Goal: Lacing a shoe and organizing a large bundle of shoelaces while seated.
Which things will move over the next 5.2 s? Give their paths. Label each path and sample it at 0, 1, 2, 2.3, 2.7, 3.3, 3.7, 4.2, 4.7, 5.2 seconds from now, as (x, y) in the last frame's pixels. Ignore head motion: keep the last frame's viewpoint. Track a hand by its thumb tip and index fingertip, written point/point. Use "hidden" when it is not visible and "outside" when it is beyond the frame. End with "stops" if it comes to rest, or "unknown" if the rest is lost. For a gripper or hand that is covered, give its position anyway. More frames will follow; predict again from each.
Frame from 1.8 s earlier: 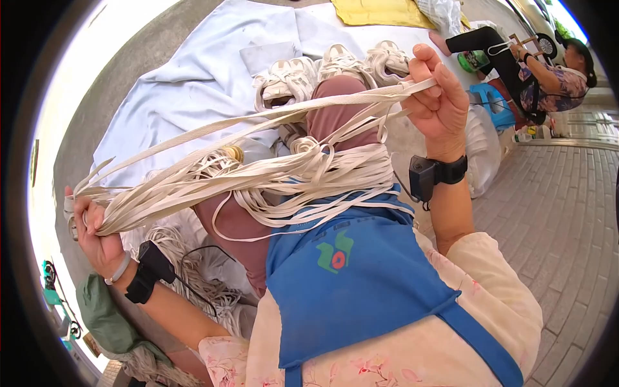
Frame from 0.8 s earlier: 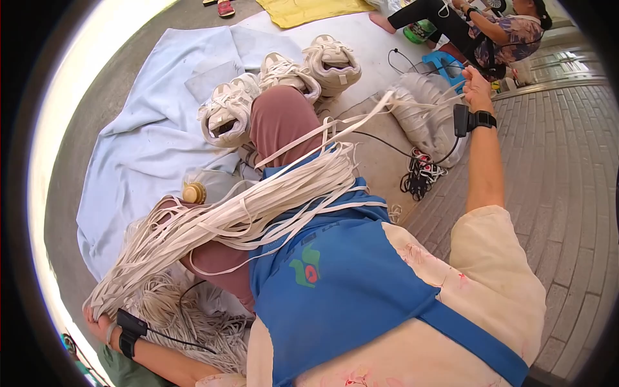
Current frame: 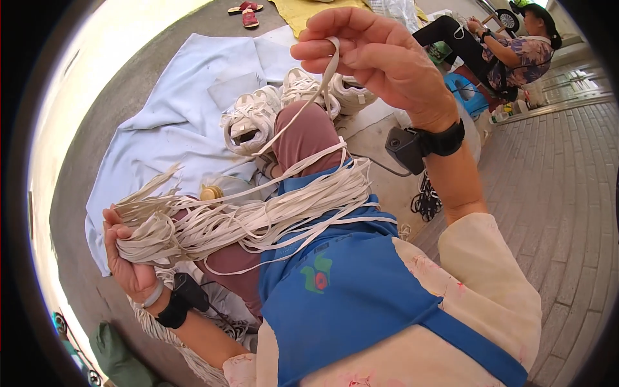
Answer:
bundle of white shoelaces: (193, 232) (192, 228) (178, 229) (158, 235) (142, 265) (145, 272) (148, 269) (174, 243) (183, 229) (164, 228)
left hand: (112, 226)/(111, 203) (142, 203)/(147, 186) (97, 230)/(97, 215) (88, 232)/(87, 207) (74, 293)/(64, 254) (83, 311)/(65, 266) (87, 310)/(72, 274) (112, 240)/(109, 213) (109, 195)/(117, 174) (114, 179)/(123, 158)
right hand: (348, 37)/(321, 31) (242, 165)/(241, 156) (498, 20)/(481, 14) (428, 150)/(413, 133) (240, 200)/(218, 172) (204, 223)/(194, 214) (205, 210)/(206, 210) unknown

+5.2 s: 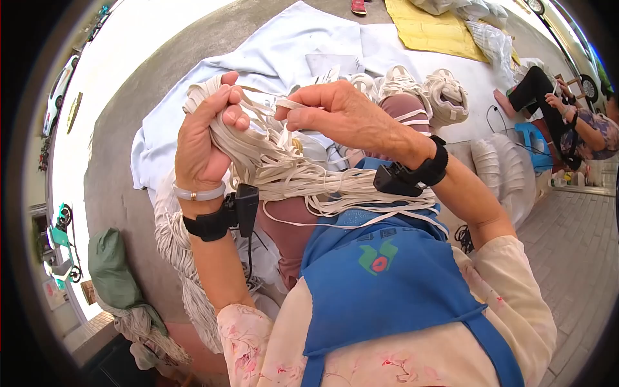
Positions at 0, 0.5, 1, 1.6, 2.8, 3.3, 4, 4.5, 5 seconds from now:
bundle of white shoelaces: (251, 153) (259, 107) (348, 144) (323, 164) (310, 178) (288, 186) (269, 192) (289, 178) (298, 186)
left hand: (221, 86)/(235, 73) (208, 33)/(222, 24) (253, 124)/(289, 142) (298, 156)/(320, 162) (267, 192)/(274, 182) (190, 217)/(202, 226) (146, 166)/(172, 154) (270, 159)/(275, 143) (311, 161)/(304, 142)
right hand: (288, 124)/(284, 122) (282, 171)/(275, 161) (331, 141)/(319, 141) (316, 182)/(309, 176) (295, 194)/(279, 173) (300, 197)/(324, 174) (250, 174)/(240, 154) (247, 133)/(257, 146) (261, 124)/(269, 123)

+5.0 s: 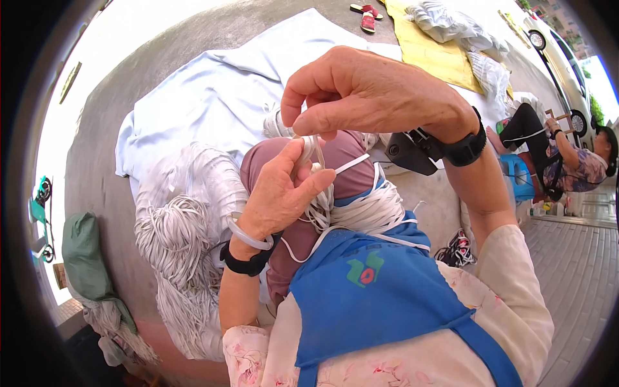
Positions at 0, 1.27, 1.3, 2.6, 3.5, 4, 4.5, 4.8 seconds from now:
bundle of white shoelaces: (317, 198) (325, 190) (326, 190) (329, 188) (319, 181) (320, 188) (314, 176) (310, 190)
left hand: (329, 173)/(321, 153) (340, 157)/(332, 156) (340, 158)/(332, 156) (368, 132)/(356, 147) (302, 104)/(318, 128) (324, 162)/(321, 150) (303, 132)/(294, 126) (301, 141)/(300, 137)
right hand: (301, 128)/(303, 128) (446, 21)/(472, 47) (453, 13)/(479, 38) (405, 9)/(440, 14) (354, 122)/(356, 129) (345, 125)/(333, 127) (315, 141)/(302, 142) (320, 142)/(323, 140)

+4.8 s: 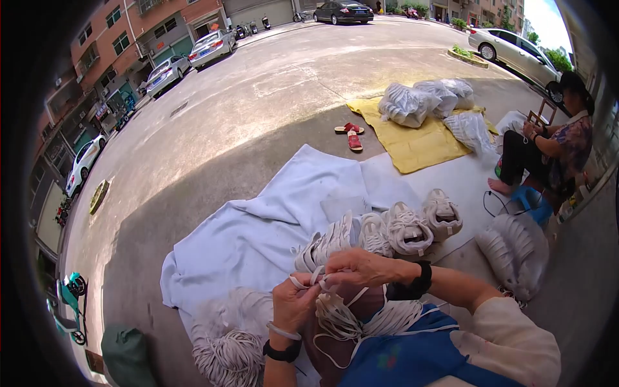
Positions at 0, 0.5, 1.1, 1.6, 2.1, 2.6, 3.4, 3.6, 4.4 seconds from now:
bundle of white shoelaces: (334, 314) (340, 309) (350, 320) (338, 321) (342, 315) (342, 317) (338, 316) (338, 317) (339, 308)
left hand: (319, 283)/(318, 281) (286, 302)/(297, 312) (335, 296)/(329, 290) (314, 296)/(320, 291) (313, 298)/(316, 293) (326, 303)/(321, 302) (316, 293)/(311, 294) (321, 296)/(313, 297) (320, 303)/(313, 302)
right hand: (331, 282)/(334, 279) (385, 267)/(391, 276) (312, 299)/(311, 298) (326, 301)/(316, 295) (381, 314)/(389, 301) (332, 294)/(326, 293) (329, 300)/(325, 302) (333, 299)/(329, 301) (340, 280)/(340, 275)

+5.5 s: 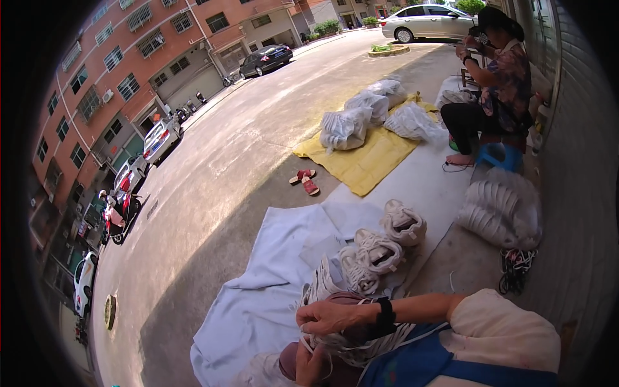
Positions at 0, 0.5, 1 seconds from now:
right hand: (307, 329)/(307, 328) (312, 316)/(310, 317) (316, 318)/(316, 320)

